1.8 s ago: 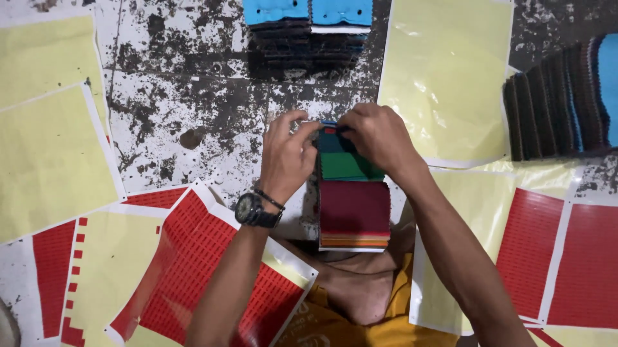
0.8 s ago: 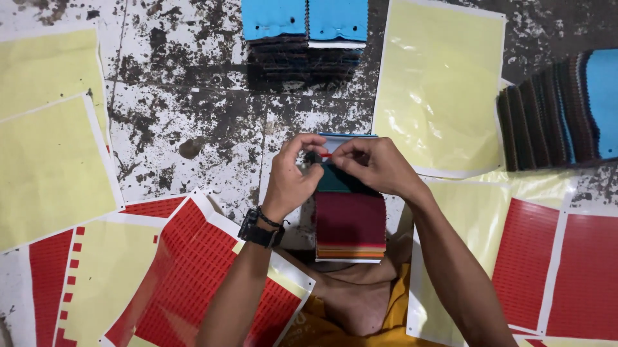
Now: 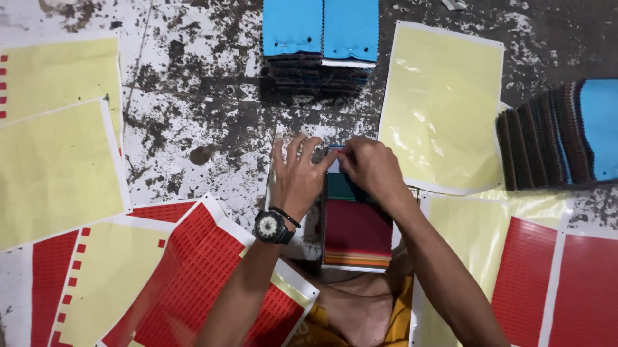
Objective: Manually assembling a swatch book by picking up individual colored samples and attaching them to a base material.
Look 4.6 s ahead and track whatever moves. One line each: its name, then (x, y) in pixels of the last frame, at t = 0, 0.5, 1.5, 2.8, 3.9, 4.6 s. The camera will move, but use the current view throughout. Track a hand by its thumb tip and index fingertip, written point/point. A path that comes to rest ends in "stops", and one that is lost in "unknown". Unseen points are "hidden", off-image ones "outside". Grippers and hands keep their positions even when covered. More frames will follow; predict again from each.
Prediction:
left hand: (320, 160)/(332, 154) (303, 159)/(313, 143) (315, 157)/(328, 153) (326, 158)/(335, 146) (306, 161)/(322, 149) (332, 147)/(343, 137)
right hand: (345, 160)/(347, 155) (358, 164)/(361, 169) (340, 157)/(340, 157) (348, 173)/(347, 171) (352, 153)/(354, 153) (341, 181)/(335, 175)

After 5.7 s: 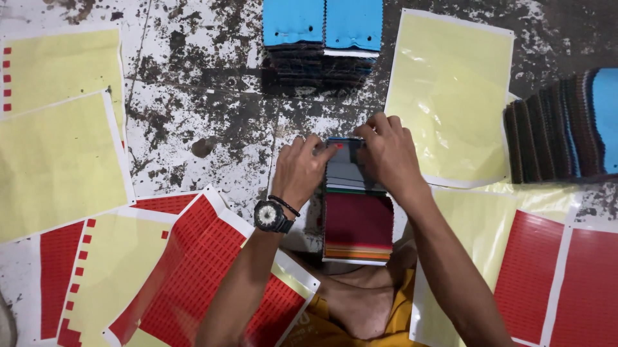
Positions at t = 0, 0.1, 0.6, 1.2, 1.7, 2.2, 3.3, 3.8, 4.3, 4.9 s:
multicolored fabric swatch book: (358, 200) (357, 201) (357, 199) (360, 195) (369, 181) stops
left hand: (320, 151)/(332, 149) (321, 154)/(331, 148) (330, 165)/(335, 154) (343, 169)/(344, 150) (224, 237)/(226, 226) (250, 243)/(245, 228) (260, 243)/(244, 223) (258, 249)/(250, 237) (254, 248)/(255, 241) (256, 244)/(256, 231)
right hand: (364, 152)/(358, 134) (364, 153)/(358, 140) (366, 190)/(366, 186) (365, 180)/(372, 184) (283, 243)/(264, 237) (257, 230)/(268, 210) (273, 237)/(279, 224) (269, 240)/(279, 234) (269, 239)/(276, 236) (277, 235)/(284, 226)

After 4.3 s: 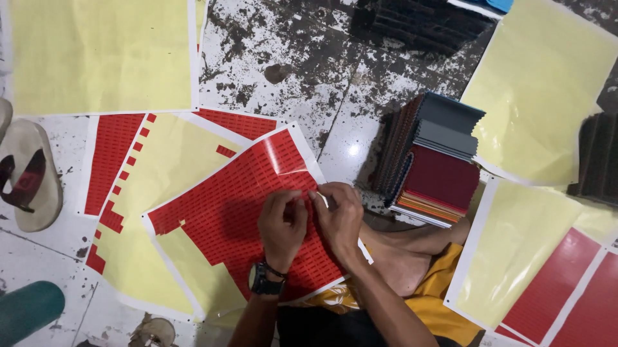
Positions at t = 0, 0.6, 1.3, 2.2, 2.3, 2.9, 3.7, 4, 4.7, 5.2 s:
left hand: (298, 198)/(301, 191) (304, 195)/(307, 182) (298, 191)/(301, 185) (299, 194)/(297, 186) (299, 195)/(297, 185) (292, 191)/(278, 174) (307, 192)/(283, 164) (291, 194)/(270, 173) (294, 192)/(275, 170) (291, 185)/(251, 164)
right hand: (310, 193)/(318, 191) (318, 191)/(326, 184) (319, 187)/(328, 179) (314, 188)/(322, 185) (315, 189)/(320, 189) (309, 190)/(316, 180) (317, 205)/(309, 190) (304, 186)/(312, 177) (315, 171)/(315, 171) (310, 178)/(311, 166)

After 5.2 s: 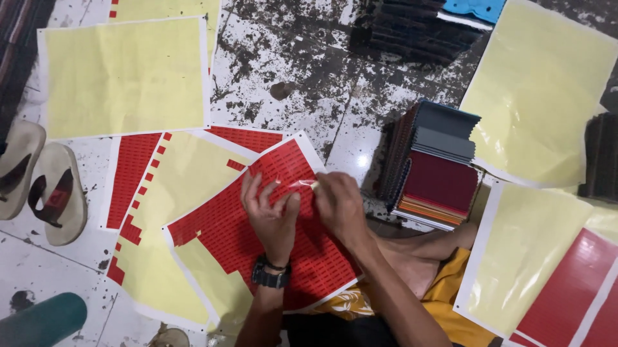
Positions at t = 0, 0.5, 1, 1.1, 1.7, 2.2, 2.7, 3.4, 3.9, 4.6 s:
left hand: (298, 194)/(261, 175) (294, 193)/(263, 177) (292, 193)/(267, 177) (292, 193)/(267, 178) (292, 193)/(269, 178) (253, 185)/(238, 168) (247, 193)/(241, 166) (246, 193)/(246, 165) (255, 190)/(255, 166) (254, 194)/(258, 169)
right hand: (317, 187)/(317, 176) (321, 172)/(319, 176) (322, 181)/(328, 176) (309, 188)/(324, 177) (307, 189)/(314, 185) (280, 216)/(291, 199) (306, 184)/(315, 178) (309, 184)/(323, 168) (318, 174)/(318, 170) (306, 190)/(314, 181)

